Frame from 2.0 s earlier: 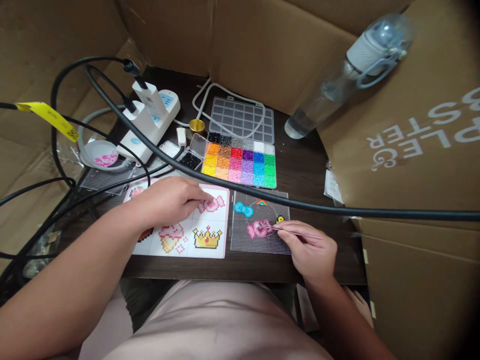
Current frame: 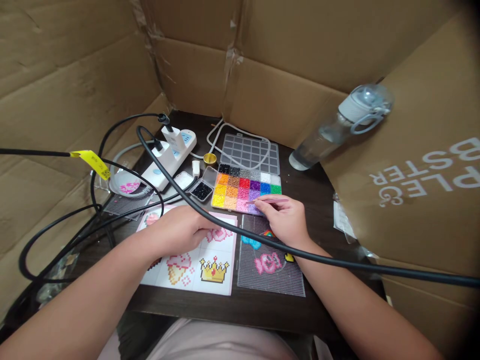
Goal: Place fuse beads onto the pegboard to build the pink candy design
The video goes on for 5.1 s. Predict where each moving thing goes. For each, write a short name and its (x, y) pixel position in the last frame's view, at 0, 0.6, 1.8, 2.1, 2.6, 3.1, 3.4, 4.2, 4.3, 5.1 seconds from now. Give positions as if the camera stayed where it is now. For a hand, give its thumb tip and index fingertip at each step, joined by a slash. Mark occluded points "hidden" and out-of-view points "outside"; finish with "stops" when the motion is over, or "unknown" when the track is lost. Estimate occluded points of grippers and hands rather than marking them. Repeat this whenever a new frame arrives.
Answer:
pink tweezers: (268, 201) (268, 202) (268, 201) (268, 201) (267, 202) (266, 202) (278, 199) (310, 269) (309, 270) (307, 274)
right hand: (256, 200)/(256, 202) (255, 201)/(256, 203) (255, 199)/(256, 201) (256, 200)/(256, 201) (256, 201)/(255, 201) (255, 200)/(255, 202) (262, 197)/(262, 199) (296, 265)/(294, 265) (295, 266)/(292, 267) (289, 267)/(286, 271)

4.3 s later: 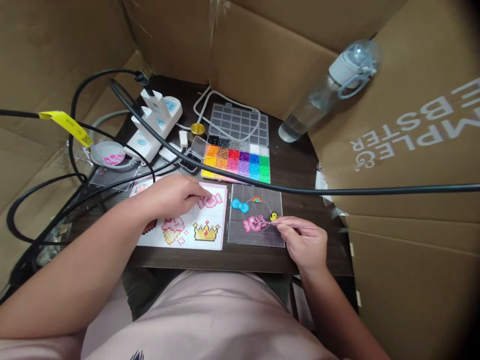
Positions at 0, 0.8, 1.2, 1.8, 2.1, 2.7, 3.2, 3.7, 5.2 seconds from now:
pink tweezers: (288, 225) (286, 228) (287, 228) (291, 224) (295, 176) (253, 169) (254, 169) (256, 168) (285, 224)
right hand: (277, 223)/(275, 224) (272, 224)/(269, 227) (271, 225)/(270, 229) (282, 224)/(281, 223) (278, 176)/(277, 175) (242, 167)/(244, 171) (242, 169)/(243, 171) (243, 167)/(244, 170) (270, 223)/(268, 226)

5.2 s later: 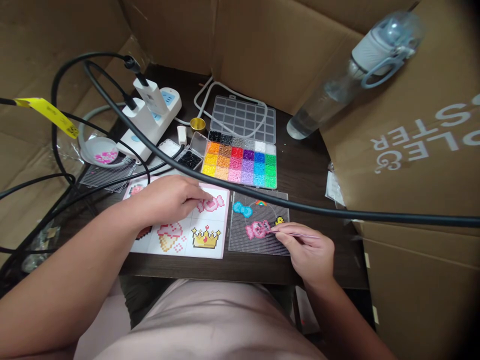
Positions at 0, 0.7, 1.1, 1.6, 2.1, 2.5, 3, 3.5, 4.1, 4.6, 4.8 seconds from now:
pink tweezers: (293, 233) (298, 230) (310, 193) (264, 166) (263, 168) (267, 164) (304, 215) (292, 231) (291, 233) (291, 234) (296, 232)
right hand: (277, 230)/(274, 234) (284, 230)/(283, 228) (294, 191)/(290, 191) (250, 167)/(249, 170) (249, 167)/(248, 169) (253, 165)/(252, 167) (291, 214)/(291, 219) (276, 229)/(274, 233) (276, 229)/(272, 234) (275, 229)/(272, 233) (281, 231)/(278, 232)

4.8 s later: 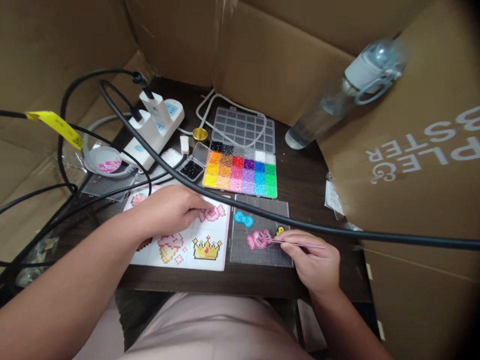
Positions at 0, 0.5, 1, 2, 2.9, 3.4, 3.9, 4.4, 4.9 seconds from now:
pink tweezers: (298, 243) (280, 182) (262, 180) (261, 182) (298, 246) (294, 244) (294, 245) (295, 245) (300, 245)
right hand: (283, 242)/(280, 242) (268, 180)/(265, 181) (251, 180)/(249, 182) (250, 180)/(249, 183) (281, 241)/(277, 242) (278, 241)/(275, 243) (277, 241)/(275, 243) (277, 240)/(274, 242) (282, 243)/(281, 242)

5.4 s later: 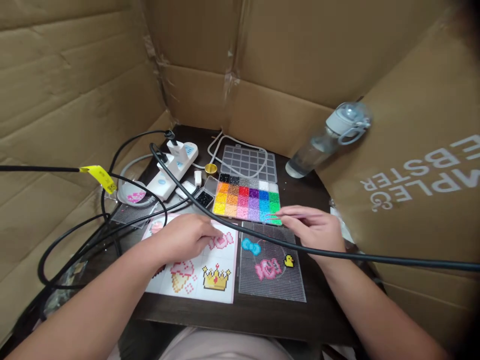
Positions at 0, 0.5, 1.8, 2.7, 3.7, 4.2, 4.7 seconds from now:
pink tweezers: (299, 216) (265, 205) (307, 211) (306, 273) (311, 271) (324, 262) (313, 196)
right hand: (280, 214)/(278, 214) (255, 205)/(253, 206) (292, 208)/(288, 208) (289, 270)/(287, 272) (301, 269)/(303, 266) (330, 262)/(338, 263) (320, 191)/(321, 198)

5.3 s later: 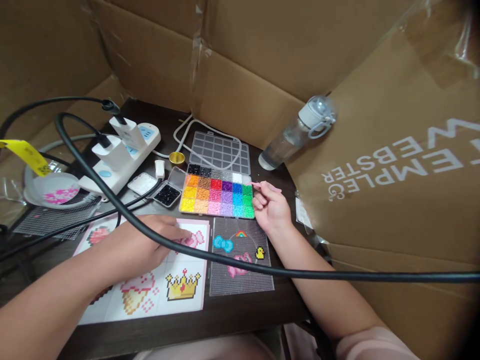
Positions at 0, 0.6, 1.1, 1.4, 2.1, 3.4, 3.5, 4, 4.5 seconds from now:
pink tweezers: (264, 187) (268, 192) (239, 206) stops
right hand: (260, 181)/(261, 187) (256, 190)/(255, 191) (228, 206)/(228, 206) stops

